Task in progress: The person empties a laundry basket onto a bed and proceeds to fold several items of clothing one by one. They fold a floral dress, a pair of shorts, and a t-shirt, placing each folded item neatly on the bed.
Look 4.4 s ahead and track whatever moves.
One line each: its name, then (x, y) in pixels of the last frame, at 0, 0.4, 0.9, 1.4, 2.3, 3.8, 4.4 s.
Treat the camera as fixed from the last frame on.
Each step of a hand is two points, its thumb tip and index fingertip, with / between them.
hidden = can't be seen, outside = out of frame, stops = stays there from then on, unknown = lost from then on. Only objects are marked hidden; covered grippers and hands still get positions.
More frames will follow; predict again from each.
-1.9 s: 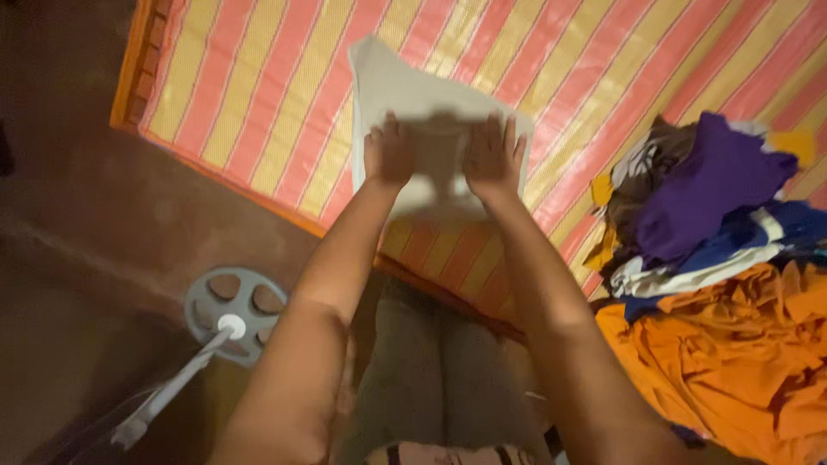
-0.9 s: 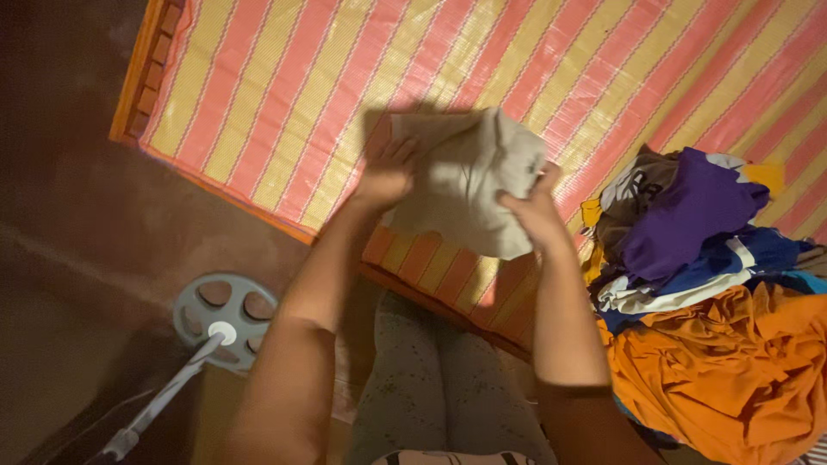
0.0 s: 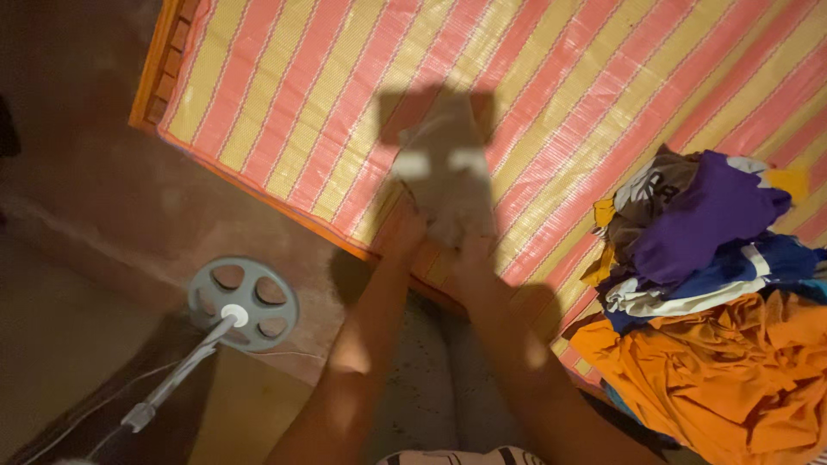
beige shorts: (445, 178) (417, 175) (425, 176) (485, 150) (491, 168) outside outside
left hand: (433, 209)/(409, 183) (403, 170)/(373, 159) (407, 201)/(391, 181) (467, 196)/(475, 179) (427, 188)/(411, 163) outside outside
right hand: (456, 218)/(465, 208) (450, 196)/(467, 175) (446, 209)/(461, 184) (523, 176)/(527, 174) (527, 159)/(543, 136) outside outside

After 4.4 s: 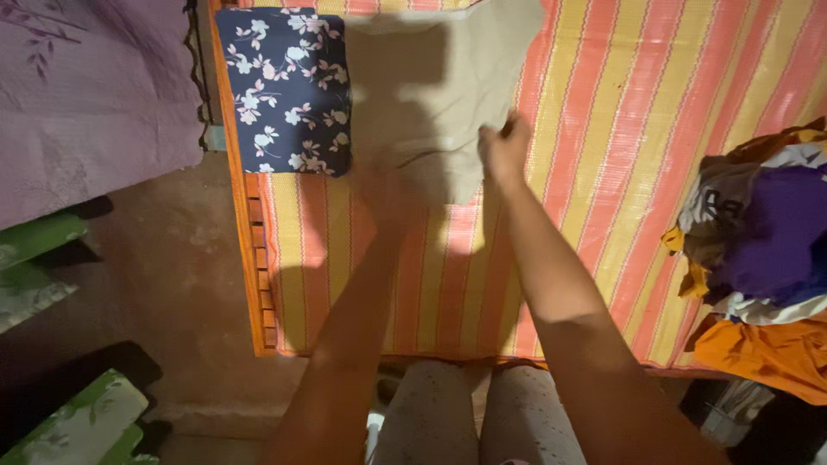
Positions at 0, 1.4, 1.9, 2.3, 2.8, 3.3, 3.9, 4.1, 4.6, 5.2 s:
beige shorts: (433, 97) (498, 154) stops
blue and cream Sesame Street t-shirt: (775, 307) (775, 307) (775, 307) outside outside outside outside outside outside (625, 277)
left hand: (408, 180)/(398, 145) (508, 289)/(520, 267) (732, 349)/(764, 332) outside outside outside (668, 381)/(695, 345) (559, 373)/(560, 342) outside (456, 368)/(445, 345)
right hand: (486, 126)/(499, 108) (571, 261)/(611, 241) (782, 326)/(796, 323) outside outside outside outside outside outside (551, 231)/(570, 199)

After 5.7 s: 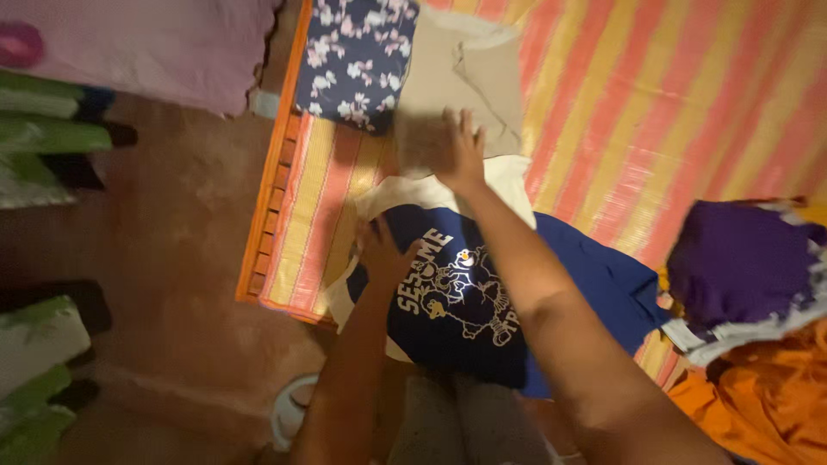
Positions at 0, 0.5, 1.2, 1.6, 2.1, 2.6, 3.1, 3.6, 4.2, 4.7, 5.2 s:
beige shorts: (459, 88) (475, 69) (475, 41) (460, 126) stops
blue and cream Sesame Street t-shirt: (485, 291) (485, 291) (485, 291) (500, 292) (503, 265) (487, 279) (530, 319) (529, 307) (561, 265) (524, 252) (490, 286)
left hand: (419, 246)/(376, 219) (437, 254)/(379, 217) (436, 256)/(377, 219) (446, 256)/(392, 220) (399, 318)/(370, 306) (377, 330)/(366, 314) (338, 314)/(341, 296) (321, 346)/(288, 294) (325, 276)/(279, 213) (309, 367)/(271, 321) (362, 378)/(349, 352)
right hand: (428, 162)/(437, 126) (419, 92)/(445, 55) (438, 77)/(462, 35) (548, 295)/(575, 284) (590, 372)/(621, 389) (604, 378)/(602, 366) (744, 406)/(746, 383) (766, 384)/(769, 367) outside (756, 415)/(775, 386) (607, 423)/(608, 414)

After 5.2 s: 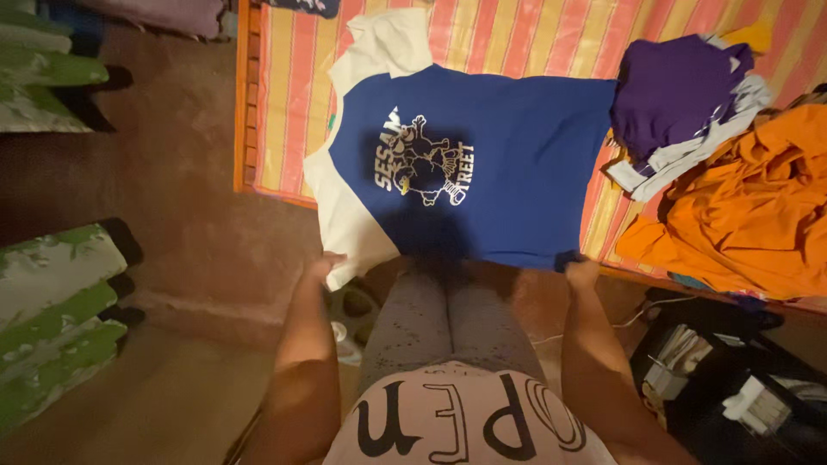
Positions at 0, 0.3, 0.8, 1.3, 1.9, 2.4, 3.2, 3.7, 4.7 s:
blue and cream Sesame Street t-shirt: (459, 165) (461, 164) (479, 156) (478, 141) (494, 181) (494, 181) (494, 181) (464, 155) (468, 157)
left hand: (346, 244)/(331, 225) (319, 178)/(332, 171) (335, 173)/(334, 159) (337, 183)/(330, 170) (431, 299)/(421, 287) (368, 385)/(357, 375) (331, 259)/(333, 249) (312, 190)/(291, 179) (327, 188)/(320, 178)
right hand: (567, 248)/(567, 242) (595, 192)/(600, 188) (584, 195)/(600, 183) (595, 182)/(614, 176) (497, 270)/(508, 238) (401, 368)/(388, 341) (510, 219)/(520, 208) (593, 188)/(620, 182) (585, 188)/(626, 157)

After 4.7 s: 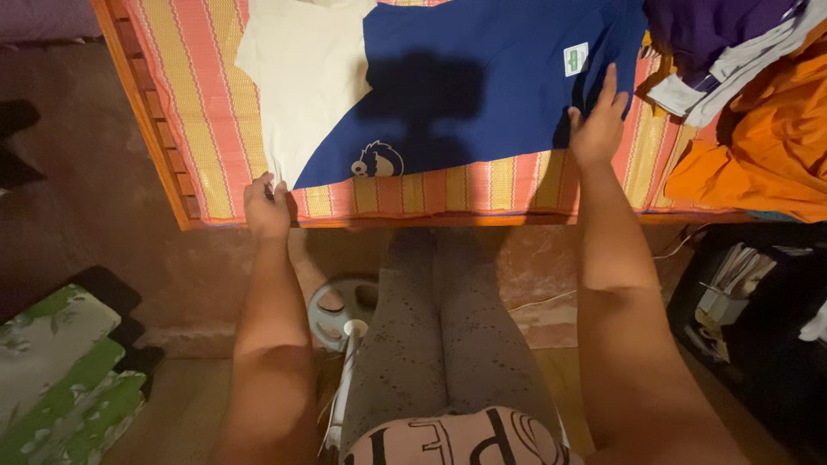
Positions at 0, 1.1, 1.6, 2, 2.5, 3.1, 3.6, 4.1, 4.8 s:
blue and cream Sesame Street t-shirt: (433, 88) (430, 89) (426, 113) (416, 50) (371, 36) (443, 146) (445, 143) (429, 143) (427, 151)
left hand: (280, 186)/(269, 176) (290, 171)/(284, 163) (115, 153)/(91, 137) outside outside (248, 244)/(253, 233) (255, 245)/(253, 238) (253, 243)/(247, 238) (286, 197)/(276, 183)
right hand: (572, 112)/(618, 66) (574, 116)/(602, 94) (703, 128)/(709, 109) outside outside (627, 204)/(613, 193) (611, 216)/(606, 204) (594, 209)/(607, 205) (501, 177)/(501, 170)

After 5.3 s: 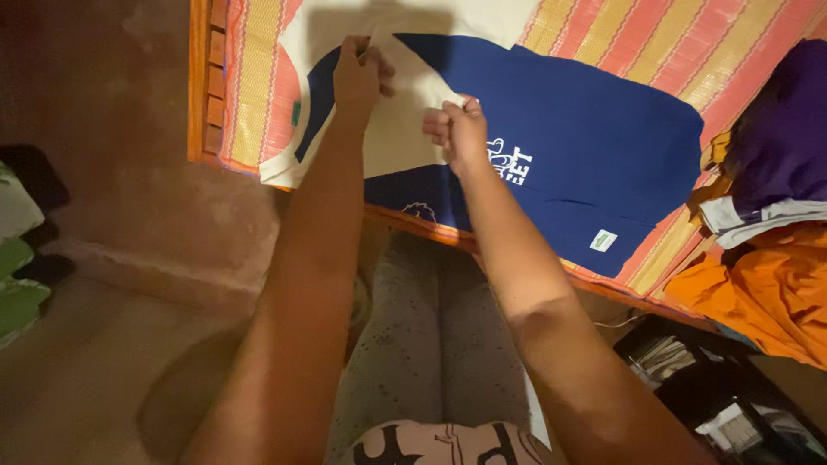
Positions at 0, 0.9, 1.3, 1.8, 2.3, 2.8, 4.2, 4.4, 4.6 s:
blue and cream Sesame Street t-shirt: (491, 139) (484, 146) (504, 154) (497, 149) (504, 149) (501, 154) (497, 161) (497, 165) (501, 172)
left hand: (375, 52)/(374, 42) (343, 163)/(334, 132) (412, 76)/(410, 53) outside outside (408, 139)/(413, 107) (376, 115)/(358, 73) (366, 122)/(360, 80) (426, 144)/(432, 125)
right hand: (447, 105)/(450, 102) (426, 193)/(427, 176) (634, 174)/(652, 163) (648, 159)/(665, 142) (706, 156)/(715, 141) (679, 199)/(682, 194) (458, 134)/(484, 103) (465, 159)/(489, 124) (539, 174)/(549, 166)

